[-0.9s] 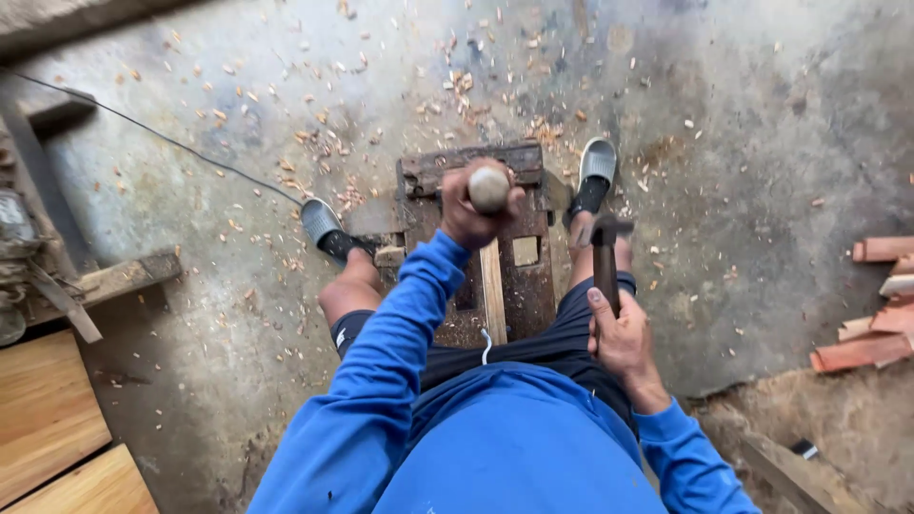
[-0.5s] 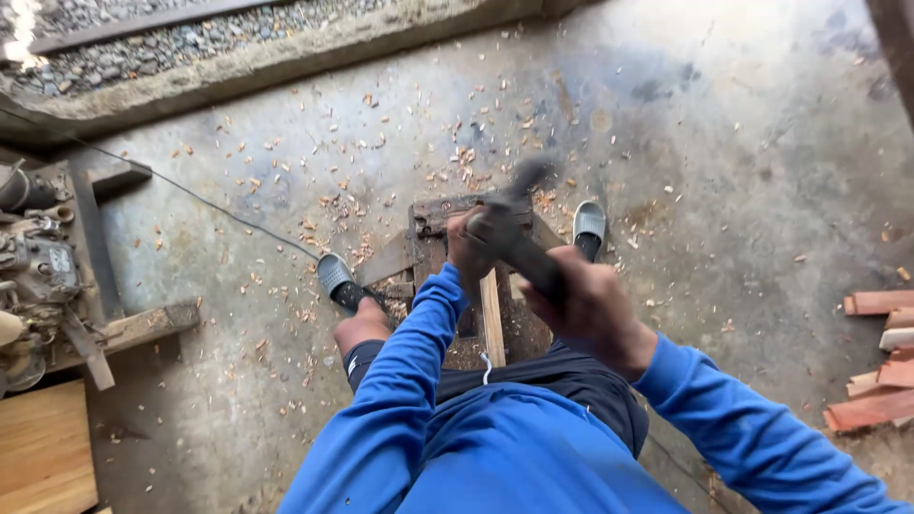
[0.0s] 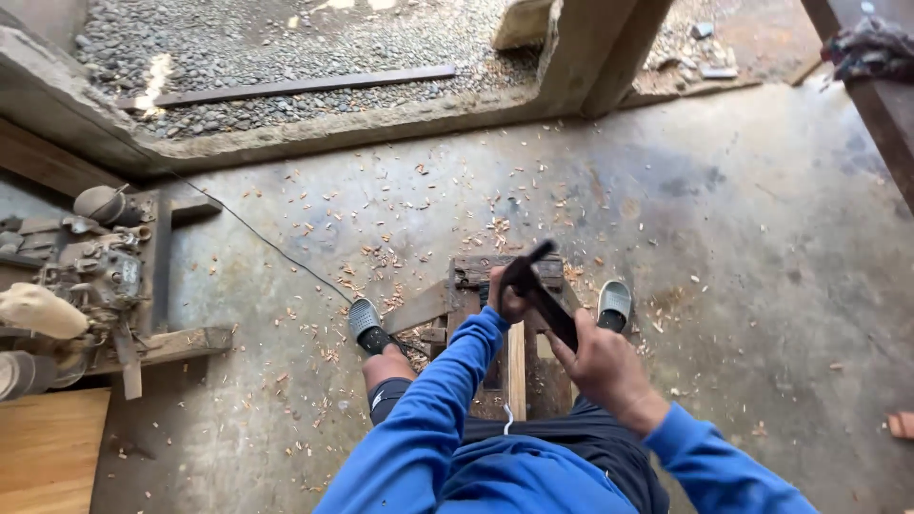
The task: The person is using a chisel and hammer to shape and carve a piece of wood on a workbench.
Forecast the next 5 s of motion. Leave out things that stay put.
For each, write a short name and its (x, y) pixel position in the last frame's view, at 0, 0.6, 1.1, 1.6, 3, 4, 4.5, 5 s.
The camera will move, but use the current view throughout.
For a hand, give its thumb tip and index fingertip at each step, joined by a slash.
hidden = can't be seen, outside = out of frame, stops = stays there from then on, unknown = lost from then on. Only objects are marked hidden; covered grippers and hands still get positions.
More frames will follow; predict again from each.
wooden-handled chisel: (514, 293) (498, 190) (506, 284) (530, 314) (528, 287) (515, 309) (514, 313) (514, 346)
claw hammer: (546, 303) (641, 420) (638, 407) (639, 400) (595, 283) (584, 307) (609, 379) (596, 381)
left hand: (544, 284)/(535, 271) (512, 199)/(492, 170) (540, 281)/(521, 266) (565, 324)/(553, 310) (553, 291)/(542, 275) (539, 305)/(530, 296) (556, 315)/(539, 309) (545, 358)/(532, 345)
right hand: (561, 334)/(583, 328) (631, 423)/(624, 443) (634, 418)/(626, 438) (636, 411)/(629, 432) (591, 333)/(609, 321) (573, 352)/(574, 343) (592, 412)/(591, 426) (584, 407)/(584, 420)

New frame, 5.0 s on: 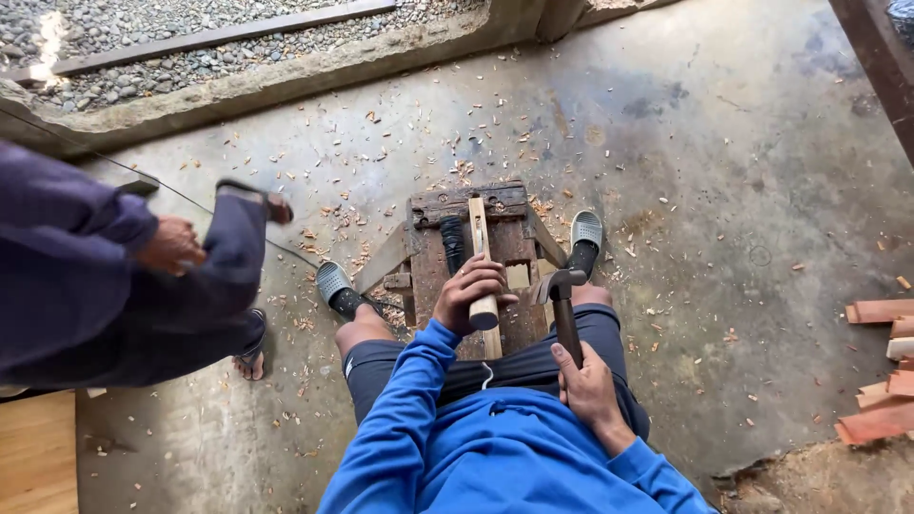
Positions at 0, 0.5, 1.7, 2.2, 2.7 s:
wooden-handled chisel: (483, 293) (480, 288) (484, 274) (477, 243) (477, 287)
claw hammer: (566, 323) (603, 452) (510, 324) (514, 340) (558, 374)
left hand: (513, 301)/(499, 289) (512, 290)/(500, 280) (502, 282)/(502, 276) (476, 223)/(487, 214) (511, 289)/(496, 267)
right hand: (556, 347)/(559, 362) (557, 422)/(569, 395) (527, 344)/(532, 338) (517, 350)/(529, 340) (540, 381)/(559, 375)

